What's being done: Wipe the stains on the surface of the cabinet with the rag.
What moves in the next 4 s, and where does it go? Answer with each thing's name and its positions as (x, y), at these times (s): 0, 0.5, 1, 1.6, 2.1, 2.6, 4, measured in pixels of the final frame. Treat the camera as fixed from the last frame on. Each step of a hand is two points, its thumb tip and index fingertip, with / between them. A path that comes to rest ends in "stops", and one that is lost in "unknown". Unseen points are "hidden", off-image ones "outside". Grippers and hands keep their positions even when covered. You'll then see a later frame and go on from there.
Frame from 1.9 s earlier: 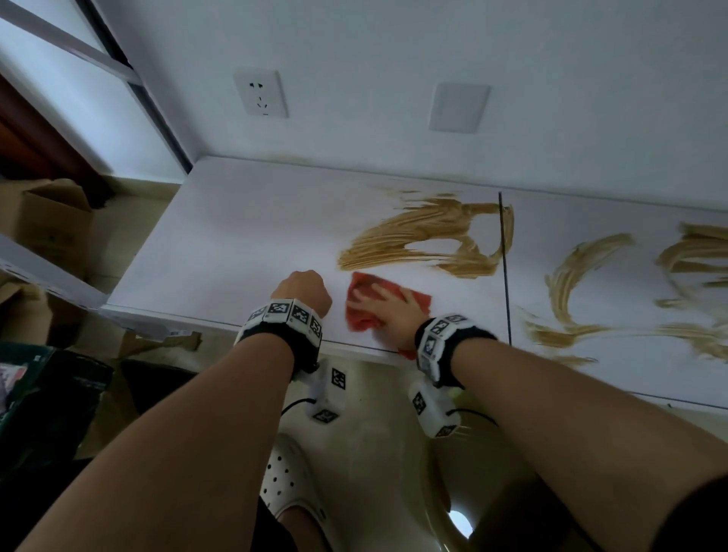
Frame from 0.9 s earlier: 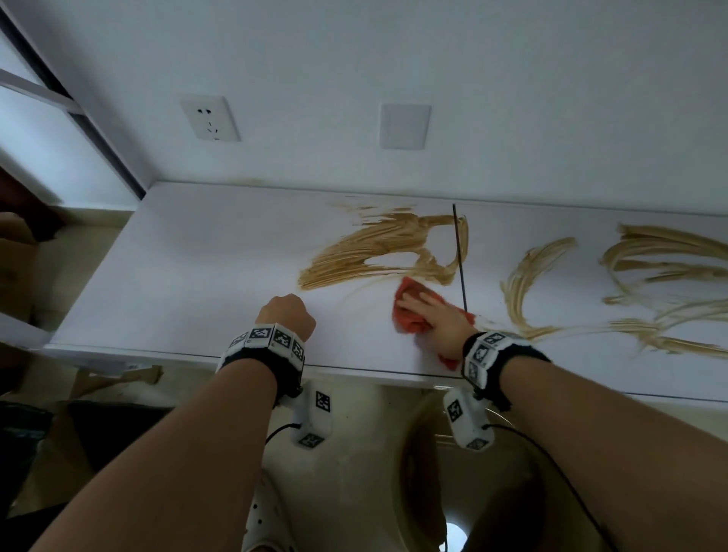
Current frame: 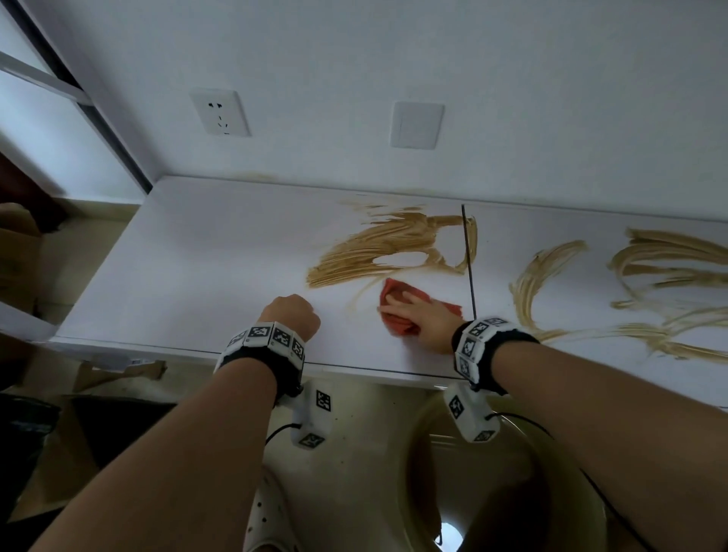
red rag: (409, 307) (399, 288) (380, 310) (418, 298) (461, 265) (428, 274) (454, 257)
right hand: (406, 334)/(376, 305) (393, 313)/(373, 277) (376, 336)/(347, 305) (414, 323)/(390, 287) (458, 293)/(441, 256) (428, 296)/(404, 262) (455, 271)/(438, 244)

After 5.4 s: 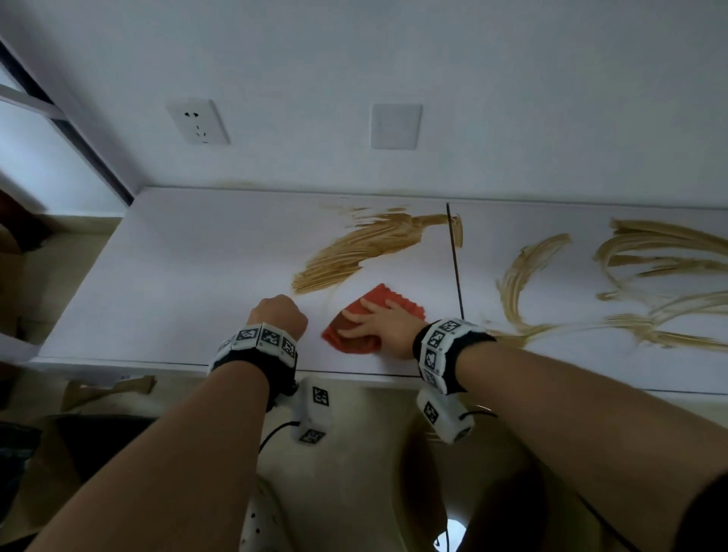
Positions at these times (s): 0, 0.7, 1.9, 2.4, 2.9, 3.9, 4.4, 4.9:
red rag: (371, 318) (342, 310) (234, 316) (340, 309) (283, 282) (374, 277) (308, 278) (408, 296)
left hand: (287, 314)/(289, 328) (283, 311)/(286, 322) (243, 318)/(228, 290) (363, 315)/(362, 286) (306, 283)/(300, 261) (385, 291)/(401, 267) (316, 289)/(330, 260) (403, 308)/(432, 300)
right hand: (375, 339)/(338, 329) (333, 338)/(300, 321) (416, 328)/(412, 309) (414, 321)/(415, 306) (425, 308)/(417, 306) (436, 287)/(428, 286) (455, 279)/(443, 276) (476, 276)/(468, 280)

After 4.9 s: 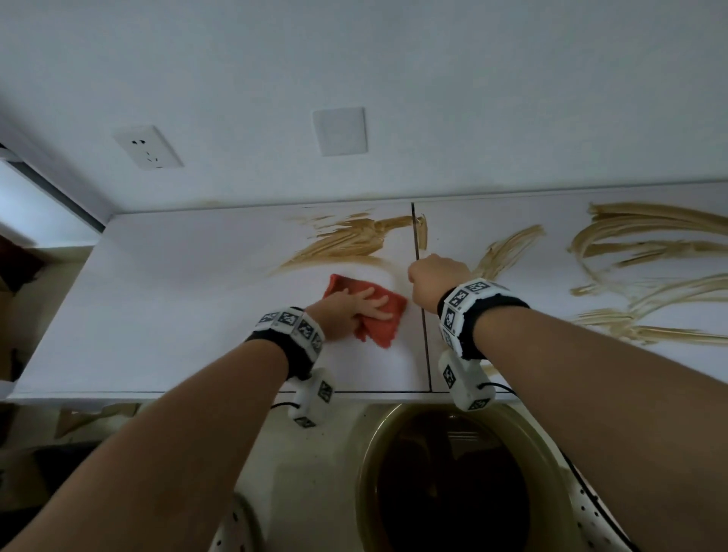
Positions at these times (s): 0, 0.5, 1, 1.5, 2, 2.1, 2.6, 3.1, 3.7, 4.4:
red rag: (366, 308) (301, 284) (383, 299) (354, 306) (314, 313) (276, 323) (296, 262) (251, 272) (255, 289) (297, 293)
left hand: (361, 322)/(393, 310) (315, 301)/(327, 266) (386, 319)/(412, 298) (369, 333)/(389, 300) (199, 329)/(204, 315) (192, 329)/(205, 308) (192, 323)/(209, 310) (195, 319)/(211, 315) (201, 313)/(200, 322) (202, 317)/(202, 327)
right hand: (428, 285)/(422, 289) (437, 297)/(429, 297) (444, 282)/(440, 289) (412, 295)/(403, 293) (306, 332)/(300, 304) (263, 347)/(263, 318) (298, 273)/(277, 255) (242, 284)/(226, 272) (226, 320)/(225, 293) (284, 317)/(264, 299)

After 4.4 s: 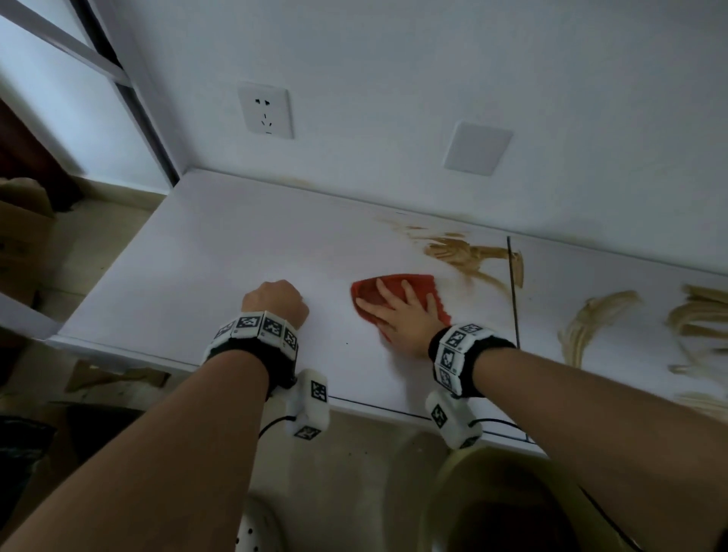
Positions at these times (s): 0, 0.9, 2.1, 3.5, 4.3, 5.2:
red rag: (398, 300) (338, 314) (445, 300) (437, 297) (425, 292) (382, 268)
left hand: (293, 302)/(286, 311) (273, 306)/(281, 290) (375, 308)/(380, 297) (384, 302)/(383, 309) (355, 299)/(363, 294) (300, 289)/(313, 278)
right hand: (379, 322)/(358, 298) (320, 343)/(295, 324) (434, 323)/(408, 299) (423, 324)/(401, 295) (407, 319)/(390, 288) (368, 289)/(351, 263)

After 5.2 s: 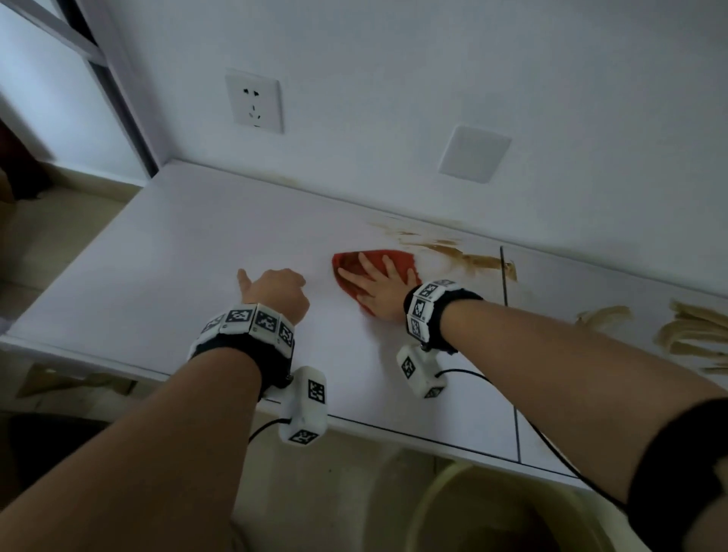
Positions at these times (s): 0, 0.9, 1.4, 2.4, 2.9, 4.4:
red rag: (374, 274) (399, 233) (425, 242) (473, 250) (420, 249) (529, 289)
left hand: (286, 293)/(300, 282) (294, 287)/(293, 293) (291, 289)/(291, 297) (321, 281)/(326, 278) (333, 294)/(338, 288) (347, 299)/(354, 291)
right hand: (359, 296)/(342, 268) (381, 247)/(375, 229) (405, 249)/(397, 235) (448, 258)/(443, 240) (404, 262)/(394, 242) (505, 297)/(498, 278)

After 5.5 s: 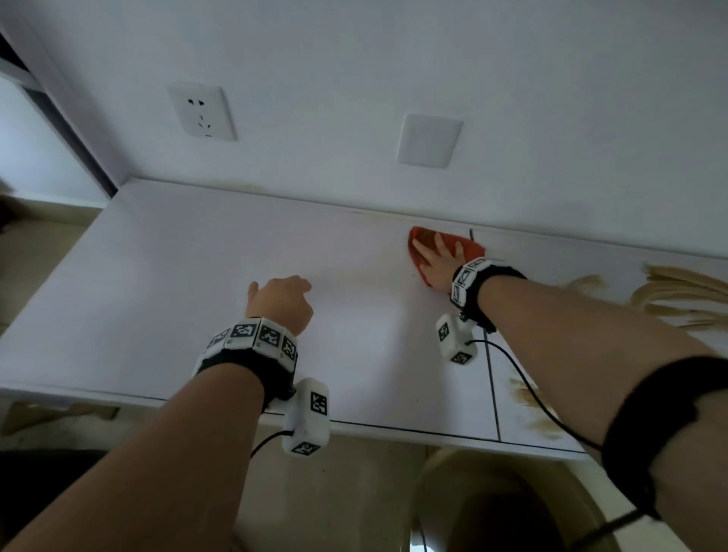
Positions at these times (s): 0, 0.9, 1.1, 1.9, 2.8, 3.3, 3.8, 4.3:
red rag: (442, 252) (335, 376) (403, 272) (326, 316) (573, 433) (587, 360) (559, 383) (575, 457)
left hand: (291, 300)/(308, 278) (278, 330)/(293, 306) (271, 319)/(286, 295) (240, 337)/(256, 306) (526, 386)/(531, 408) (492, 329)/(520, 356) (513, 351)/(498, 334) (612, 315)/(595, 373)
right hand: (419, 265)/(414, 247) (351, 381)/(323, 376) (406, 284)/(399, 260) (332, 337)/(305, 310) (588, 405)/(556, 406) (693, 319)/(634, 322) (614, 369)/(632, 340) (603, 435)/(597, 422)

